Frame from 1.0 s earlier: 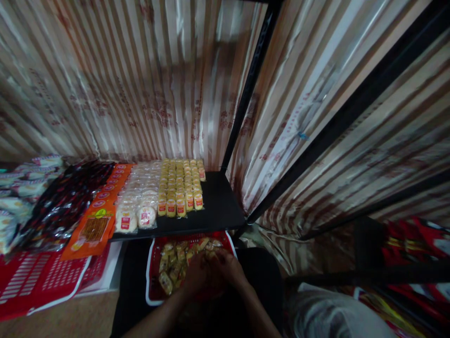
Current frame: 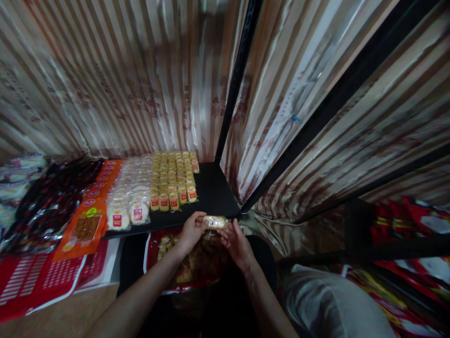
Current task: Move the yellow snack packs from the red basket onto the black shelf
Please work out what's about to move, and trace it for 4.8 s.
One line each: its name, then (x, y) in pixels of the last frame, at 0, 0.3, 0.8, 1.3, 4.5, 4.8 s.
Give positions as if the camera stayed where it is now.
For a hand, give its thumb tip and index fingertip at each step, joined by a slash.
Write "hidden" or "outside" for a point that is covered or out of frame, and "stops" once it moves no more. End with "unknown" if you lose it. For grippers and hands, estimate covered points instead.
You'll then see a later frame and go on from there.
yellow snack pack with red label: (214, 223) (217, 219) (215, 214) (216, 206) (196, 168) (196, 168)
left hand: (208, 221)/(207, 216) (213, 216)/(208, 215) (212, 211)/(214, 222) (215, 208)/(212, 208) (223, 242)/(218, 230) (207, 269)/(210, 260)
right hand: (232, 219)/(224, 222) (222, 222)/(222, 216) (222, 214)/(222, 202) (221, 204)/(222, 202) (219, 235)/(213, 227) (210, 264)/(205, 261)

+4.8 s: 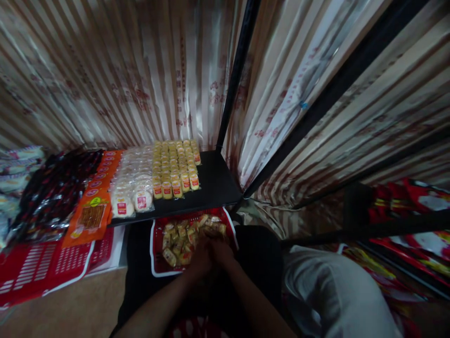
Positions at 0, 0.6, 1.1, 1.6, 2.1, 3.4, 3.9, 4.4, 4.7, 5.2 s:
yellow snack pack with red label: hidden hidden (197, 239) (203, 227) (213, 221) (200, 160) stops
right hand: (214, 248)/(208, 245) (209, 247)/(204, 244) (206, 235)/(203, 234) (207, 230)/(205, 224) (218, 218)/(215, 212) unknown

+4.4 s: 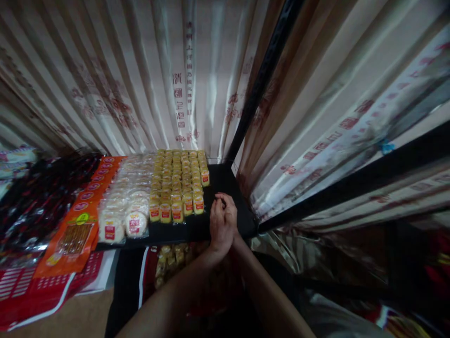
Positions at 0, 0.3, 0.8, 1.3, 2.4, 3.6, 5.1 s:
yellow snack pack with red label: hidden hidden hidden hidden (206, 258) (217, 240) (208, 181)
left hand: (228, 210)/(225, 197) (226, 265)/(225, 246) (196, 287)/(199, 275) (196, 277)/(199, 269) (206, 277)/(204, 260) (211, 253)/(214, 241) (217, 198)/(211, 189)

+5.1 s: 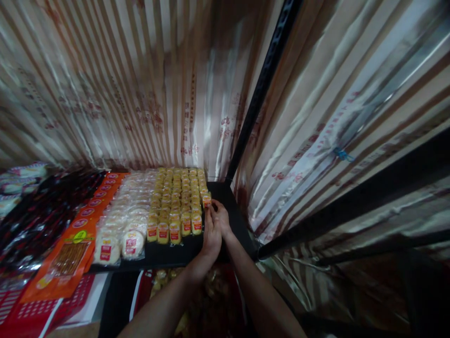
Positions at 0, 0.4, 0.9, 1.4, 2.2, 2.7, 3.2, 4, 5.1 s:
yellow snack pack with red label: hidden hidden hidden hidden hidden (185, 292) (203, 285) (223, 256) (226, 208)
left hand: (215, 219)/(209, 209) (213, 216)/(208, 208) (213, 216)/(209, 207) (219, 255)/(217, 236) (185, 331)/(191, 317) (187, 290)/(187, 285) (199, 273)/(200, 264) (225, 261)/(221, 251) (223, 217)/(219, 207)
right hand: (209, 205)/(208, 201) (208, 206)/(208, 198) (209, 207)/(209, 198) (217, 235)/(213, 223) (188, 336)/(178, 326) (191, 305)/(189, 292) (211, 294)/(207, 275) (225, 267)/(224, 254) (226, 217)/(228, 212)

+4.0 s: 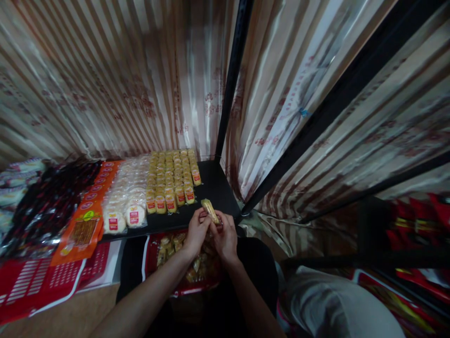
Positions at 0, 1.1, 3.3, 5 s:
yellow snack pack with red label: (210, 211) (214, 177) (199, 157) (199, 157)
left hand: (213, 216)/(210, 210) (213, 186)/(209, 179) (222, 195)/(224, 189) unknown
right hand: (214, 222)/(213, 213) (215, 186)/(217, 182) (218, 191)/(214, 183) unknown

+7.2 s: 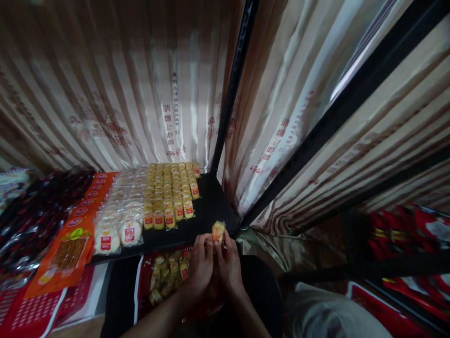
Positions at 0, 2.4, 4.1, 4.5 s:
yellow snack pack with red label: (218, 233) (198, 175) stops
right hand: (219, 241)/(222, 229) (209, 193)/(206, 185) (209, 264)/(207, 262) (209, 270)/(206, 268)

